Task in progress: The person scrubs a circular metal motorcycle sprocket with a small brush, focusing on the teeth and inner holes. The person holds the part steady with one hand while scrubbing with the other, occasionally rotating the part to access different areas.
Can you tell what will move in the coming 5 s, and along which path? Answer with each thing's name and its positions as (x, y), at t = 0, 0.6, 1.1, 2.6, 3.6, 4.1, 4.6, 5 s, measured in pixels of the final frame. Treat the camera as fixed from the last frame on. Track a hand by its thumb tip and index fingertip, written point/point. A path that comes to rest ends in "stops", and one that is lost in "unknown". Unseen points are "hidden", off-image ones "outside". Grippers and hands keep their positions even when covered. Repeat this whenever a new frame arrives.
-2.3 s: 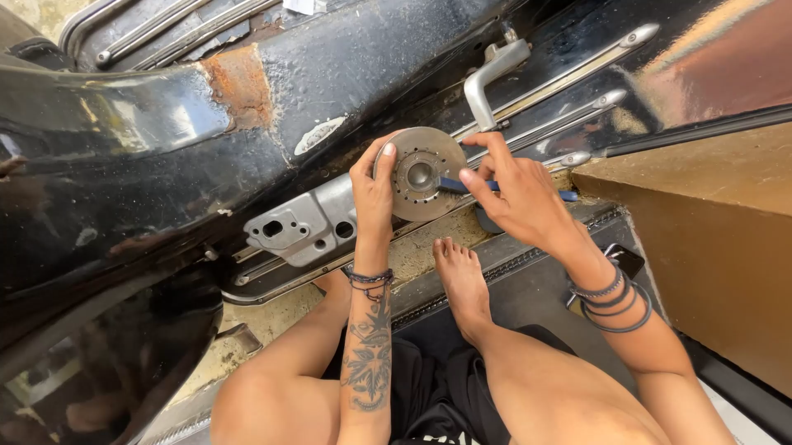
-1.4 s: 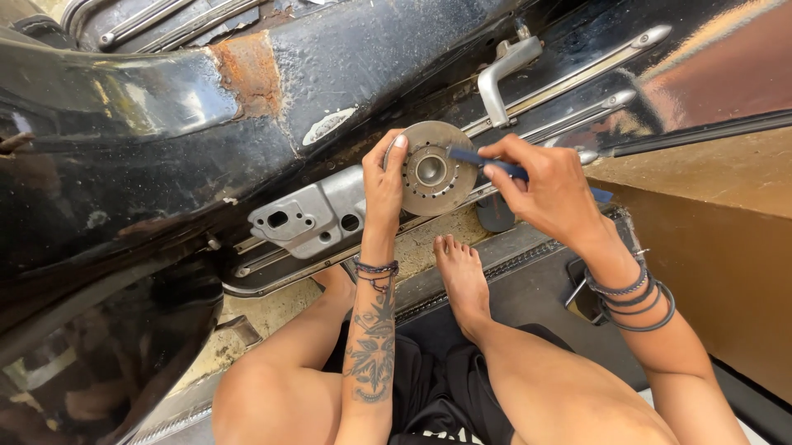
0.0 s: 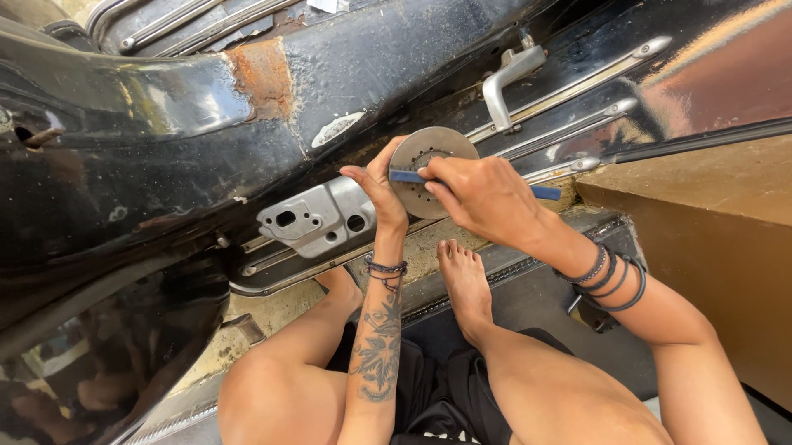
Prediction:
small blue brush: (473, 184) (488, 194) (489, 193) (526, 200) (527, 177) (485, 161) (467, 174) (489, 165)
left hand: (337, 174)/(423, 145) (334, 176)/(418, 136) (409, 146)/(409, 121) (395, 143)/(422, 121) (396, 142)/(422, 121) (355, 144)/(420, 118) stops
right hand: (432, 185)/(433, 180) (448, 197)/(447, 192) (449, 199)/(449, 195) (490, 212)/(486, 203) (491, 173)/(487, 158) (444, 155)/(442, 149) (428, 178)/(427, 170) (447, 157)/(448, 153)

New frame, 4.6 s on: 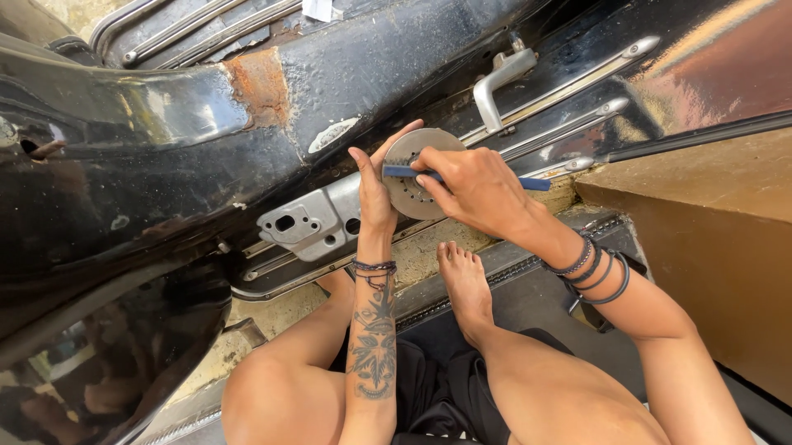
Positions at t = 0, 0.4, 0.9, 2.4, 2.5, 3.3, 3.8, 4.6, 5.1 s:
small blue brush: (465, 177) (486, 167) (496, 166) (486, 180) (490, 183) (500, 198) (507, 188) (478, 195) (475, 197)
left hand: (347, 152)/(417, 121) (352, 149)/(415, 121) (408, 143)/(419, 127) (399, 139)/(397, 139) (384, 134)/(392, 136) (392, 164)/(393, 160) (393, 162)/(393, 161) (406, 146)/(398, 152) (407, 144)/(396, 157)
right hand: (427, 181)/(425, 173) (445, 160)/(446, 156) (461, 157)/(462, 150) (458, 179)/(456, 170) (462, 179)/(458, 174) (469, 189)/(467, 184) (491, 185)/(481, 157) (466, 184)/(454, 165) (463, 181)/(452, 161)

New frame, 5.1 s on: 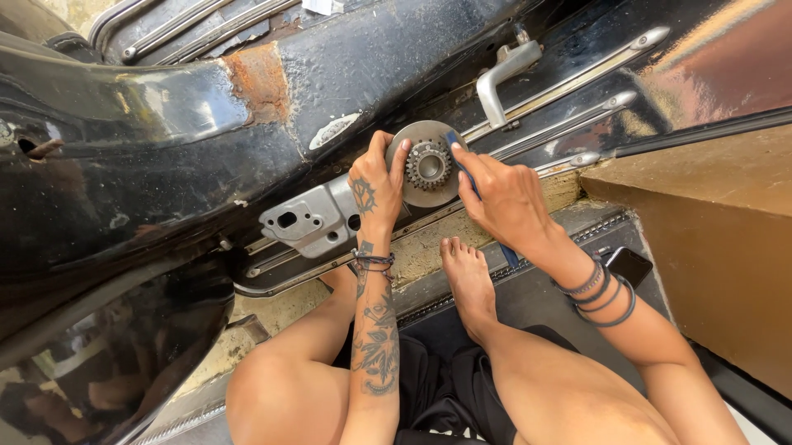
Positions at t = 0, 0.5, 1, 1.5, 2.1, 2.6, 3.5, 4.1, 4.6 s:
round metal sprocket disc: (428, 164) (430, 164) (431, 165) (429, 165) (428, 161) (429, 164) (408, 153) (430, 160) (429, 162)
small blue brush: (478, 193) (520, 201) (474, 211) (536, 179) (529, 206) (505, 171) (455, 134) (456, 210) (527, 217)
left hand: (408, 138)/(397, 151) (409, 140)/(400, 154) (407, 141)/(400, 154) (408, 143)/(401, 153) (405, 138)/(397, 151) (388, 140)/(400, 136) (346, 132)/(398, 140) (376, 130)/(401, 139) (390, 141)/(401, 140)
right hand: (465, 176)/(454, 155) (492, 209)/(462, 205) (449, 209)/(426, 206) (509, 172)/(484, 172) (498, 194)/(476, 195) (484, 159)/(469, 146) (408, 154)/(399, 151) (436, 205)/(425, 198) (500, 192)/(494, 195)

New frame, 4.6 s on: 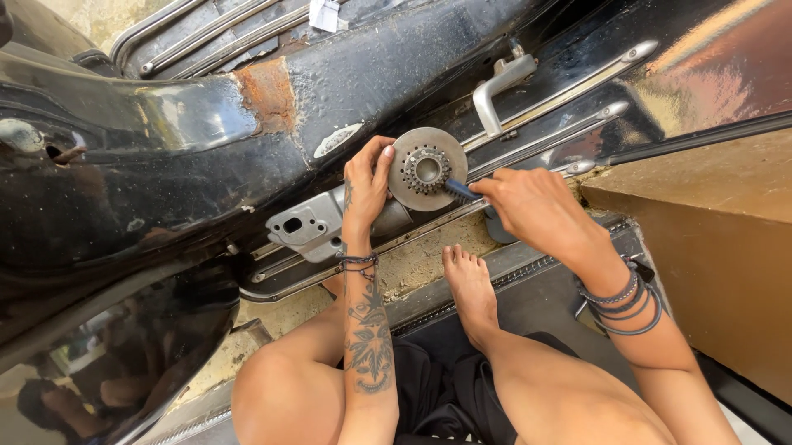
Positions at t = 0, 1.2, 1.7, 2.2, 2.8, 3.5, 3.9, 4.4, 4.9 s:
small blue brush: (520, 218) (485, 176) (484, 174) (484, 174) (479, 181) (484, 187) (484, 187) (482, 177) (485, 184)
right hand: (493, 193)/(487, 197) (478, 169)/(456, 160) (485, 162)/(463, 149) (478, 161)/(461, 147) (475, 166)/(456, 154) (478, 171)/(460, 158) (476, 170)/(460, 154) (475, 161)/(458, 147) (478, 163)/(462, 155)

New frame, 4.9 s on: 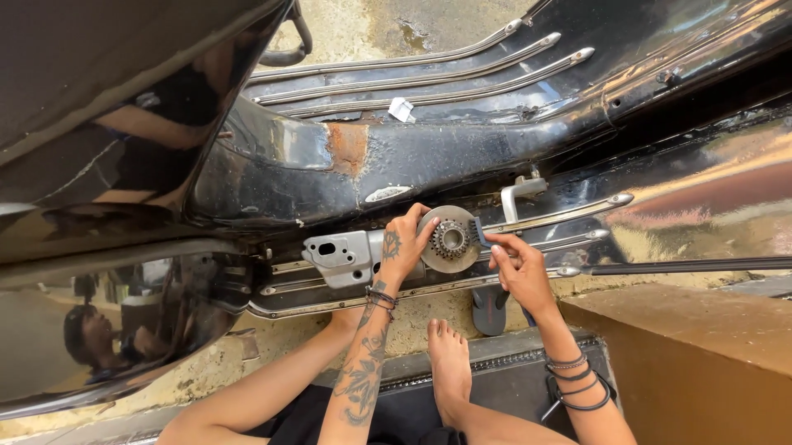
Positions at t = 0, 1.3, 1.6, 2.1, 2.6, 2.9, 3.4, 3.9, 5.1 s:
small blue brush: (500, 266) (500, 262) (498, 263) (497, 263) (499, 264) (496, 266) (500, 263) (488, 253) (486, 241)
white paper scrap: (401, 110) (401, 110) (401, 110) (401, 110) (401, 110) (401, 110) (401, 110) (401, 110) (415, 44)
left hand: (437, 219)/(430, 217) (437, 222)/(430, 219) (437, 222)/(430, 219) (437, 222)/(431, 220) (436, 222)/(431, 220) (437, 221)/(431, 219) (437, 220)/(431, 218) (440, 224)/(433, 221) (420, 53)/(390, 50)
right hand: (498, 248)/(486, 238) (498, 248)/(487, 235) (494, 247)/(484, 235) (494, 248)/(484, 235) (495, 249)/(485, 236) (491, 251)/(479, 238) (501, 246)/(487, 236) (456, 264)/(482, 224) (458, 257)/(476, 223)

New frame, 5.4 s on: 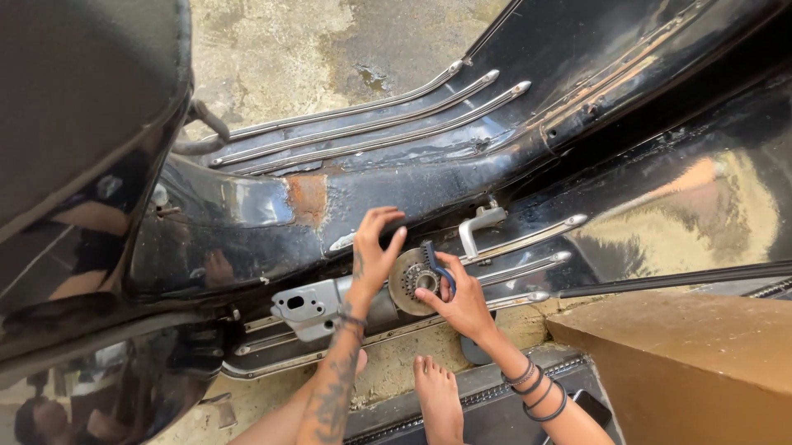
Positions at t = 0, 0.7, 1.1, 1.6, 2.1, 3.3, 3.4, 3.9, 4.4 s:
small blue brush: (445, 276) (449, 282) (455, 300) (458, 310) (460, 309) (469, 307) (462, 325) (466, 298) (449, 314)
left hand: (404, 228)/(406, 215) (405, 270)/(398, 259) (399, 268)/(393, 258) (391, 260)/(392, 259) stops
right hand: (417, 295)/(433, 259) (439, 280)/(440, 251) (452, 295)/(440, 276) (456, 296)/(443, 274) (451, 299)/(439, 277) (452, 298)/(440, 286) (439, 323)/(427, 315) (449, 288)/(440, 268) (442, 302)/(425, 295)

